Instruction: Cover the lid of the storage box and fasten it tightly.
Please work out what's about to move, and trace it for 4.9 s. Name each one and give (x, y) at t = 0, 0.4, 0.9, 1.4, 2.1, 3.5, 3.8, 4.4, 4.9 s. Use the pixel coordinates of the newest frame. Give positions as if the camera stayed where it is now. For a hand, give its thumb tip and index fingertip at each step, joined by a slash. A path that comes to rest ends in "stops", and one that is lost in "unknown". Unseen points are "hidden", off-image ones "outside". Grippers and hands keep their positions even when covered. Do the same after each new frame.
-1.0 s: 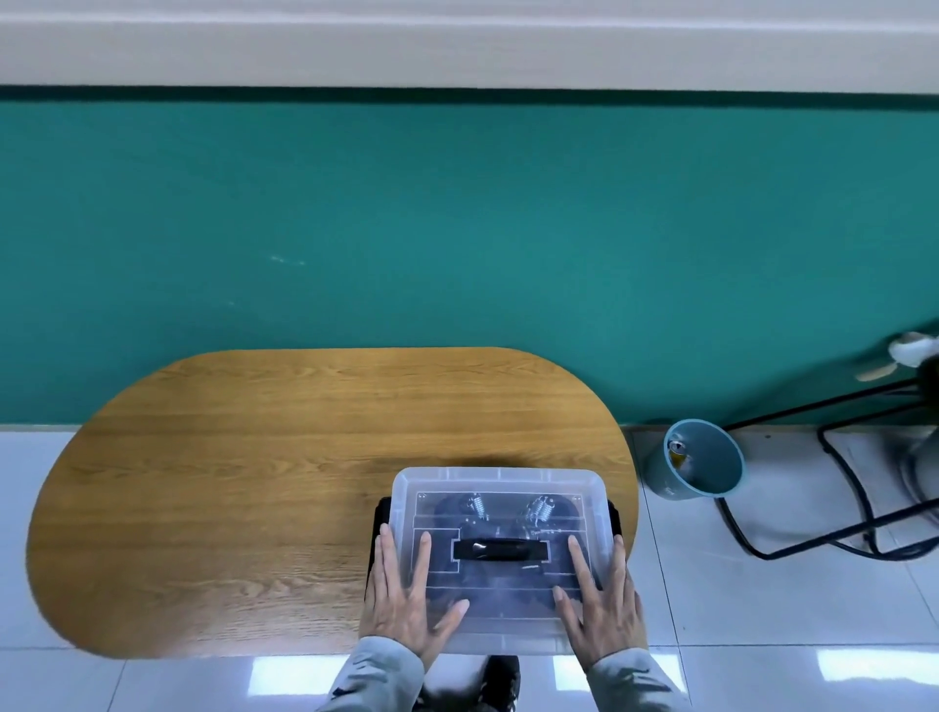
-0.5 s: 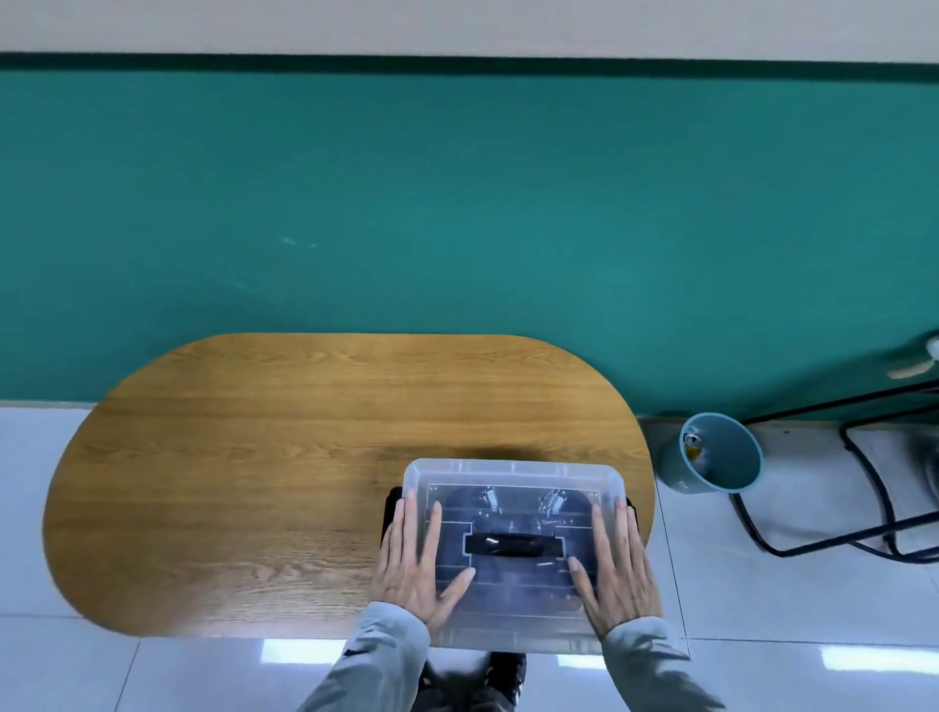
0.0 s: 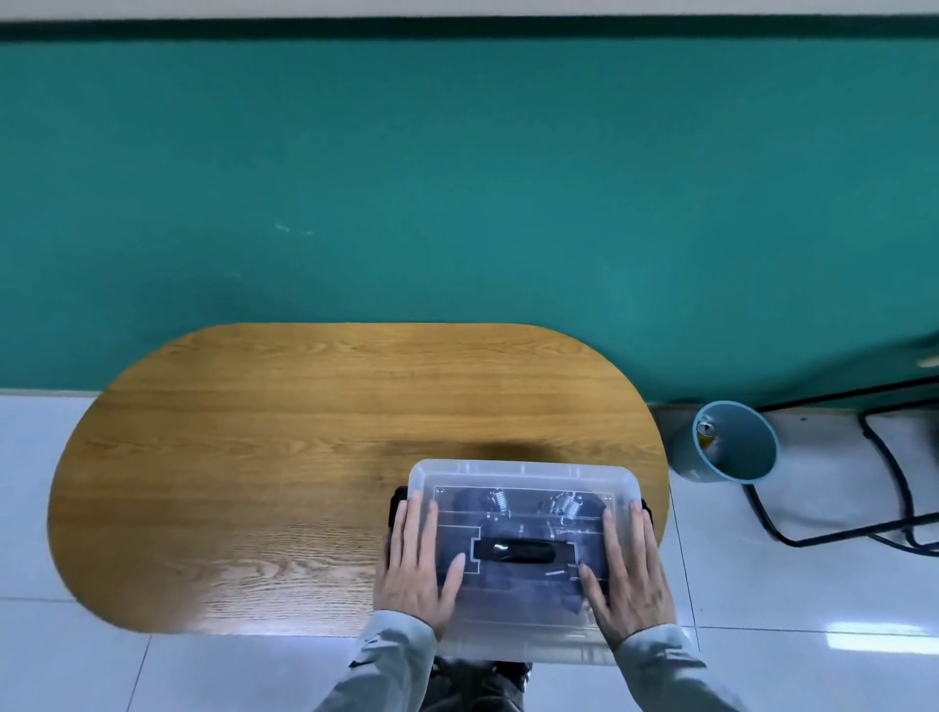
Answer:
left hand: (458, 553)/(431, 508) (441, 538)/(413, 495) (449, 543)/(417, 495) (452, 542)/(417, 495) (453, 543)/(416, 494) (445, 536)/(414, 502) (449, 543)/(415, 498) (458, 551)/(436, 502) (461, 549)/(438, 501)
right hand: (588, 560)/(612, 517) (587, 568)/(613, 515) (586, 564)/(610, 519) (598, 566)/(607, 513) (597, 565)/(608, 517) (604, 561)/(613, 528) (601, 568)/(598, 534) stops

